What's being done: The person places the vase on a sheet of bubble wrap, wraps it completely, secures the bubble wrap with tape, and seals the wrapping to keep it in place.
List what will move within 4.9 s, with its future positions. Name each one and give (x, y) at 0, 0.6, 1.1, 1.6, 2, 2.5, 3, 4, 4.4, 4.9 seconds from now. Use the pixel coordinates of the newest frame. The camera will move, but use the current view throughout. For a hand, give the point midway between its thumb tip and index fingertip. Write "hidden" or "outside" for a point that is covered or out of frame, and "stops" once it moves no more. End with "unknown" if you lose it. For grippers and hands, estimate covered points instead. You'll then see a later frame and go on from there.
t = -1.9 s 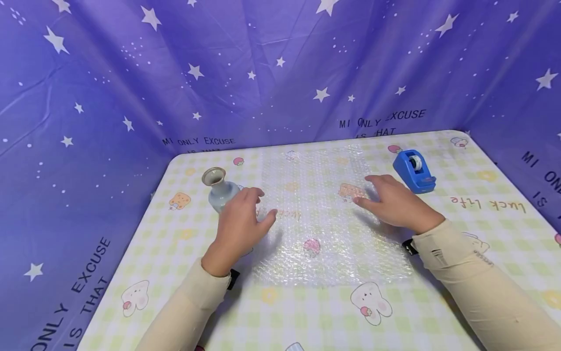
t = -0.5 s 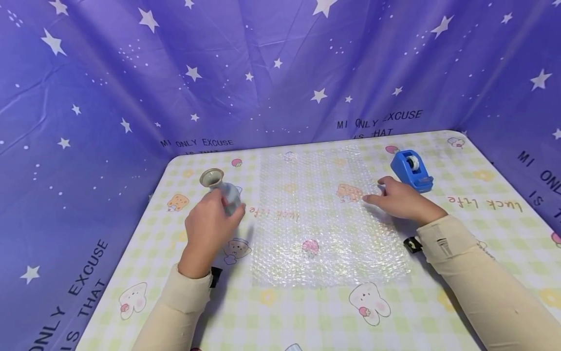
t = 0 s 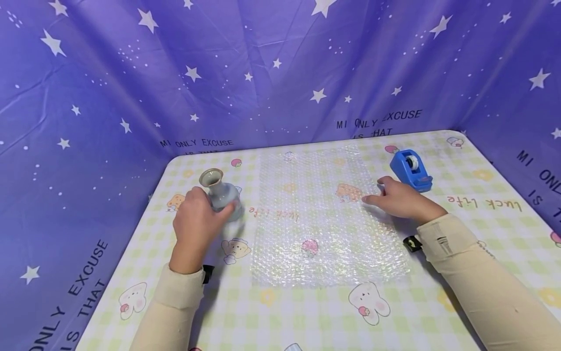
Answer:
pale blue ceramic vase: (221, 194) (221, 194) (222, 193) (221, 193) (221, 193) (222, 194) (224, 193) (240, 184) (252, 182) (262, 182)
left hand: (227, 205) (228, 196) (237, 189) (236, 191) (233, 195) (234, 195) (235, 194) (249, 186) (259, 184) (269, 186)

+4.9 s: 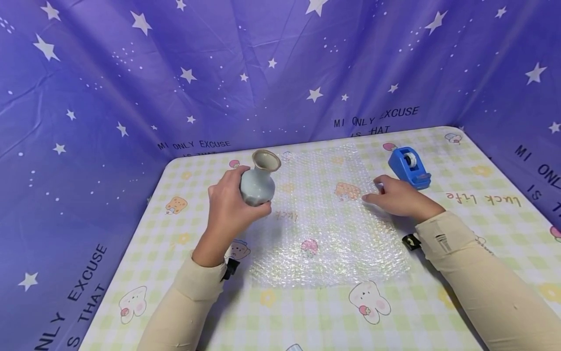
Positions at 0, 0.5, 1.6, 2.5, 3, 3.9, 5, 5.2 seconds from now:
pale blue ceramic vase: (259, 182) (271, 189) (300, 207) (320, 222) (330, 233) (340, 251) (342, 258) (342, 258)
left hand: (266, 187) (278, 193) (299, 210) (319, 228) (327, 237) (337, 253) (340, 260) (340, 260)

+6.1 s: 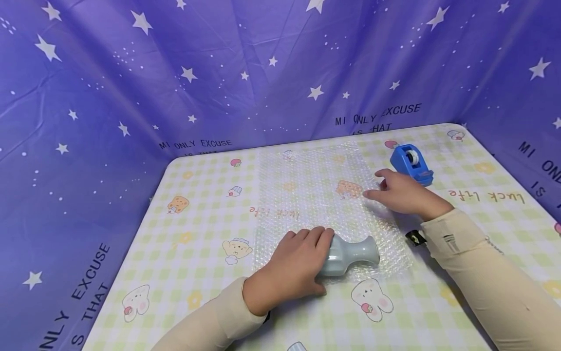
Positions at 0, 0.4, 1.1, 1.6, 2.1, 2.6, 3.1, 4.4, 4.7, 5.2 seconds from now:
pale blue ceramic vase: (343, 255) (342, 253) (343, 254) (342, 253) (341, 249) (336, 248) (333, 246) (333, 240) stops
clear bubble wrap sheet: (320, 211) (320, 211) (320, 211) (320, 209) (319, 207) (319, 202) (318, 201) stops
left hand: (336, 263) (334, 257) (338, 259) (336, 250) (333, 252) (332, 250) (332, 247) (331, 240) (330, 241) (325, 246)
right hand: (378, 183) (375, 182) (364, 189) (362, 191) (353, 205) (344, 248) (347, 248) stops

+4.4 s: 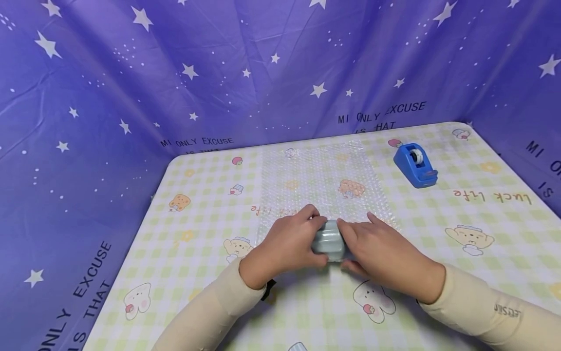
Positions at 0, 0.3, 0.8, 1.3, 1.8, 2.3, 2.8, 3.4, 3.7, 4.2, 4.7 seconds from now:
pale blue ceramic vase: (335, 241) (334, 240) (333, 240) (333, 239) (333, 238) (332, 235) (333, 233) (331, 229) stops
right hand: (348, 245) (347, 244) (347, 245) (347, 243) (347, 242) (348, 242) (346, 233) (350, 235) (351, 244) stops

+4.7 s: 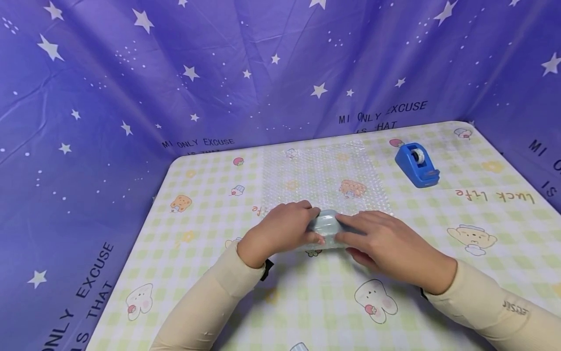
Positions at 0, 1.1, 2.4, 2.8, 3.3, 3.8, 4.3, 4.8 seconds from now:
right hand: (351, 246) (352, 244) (348, 236) stops

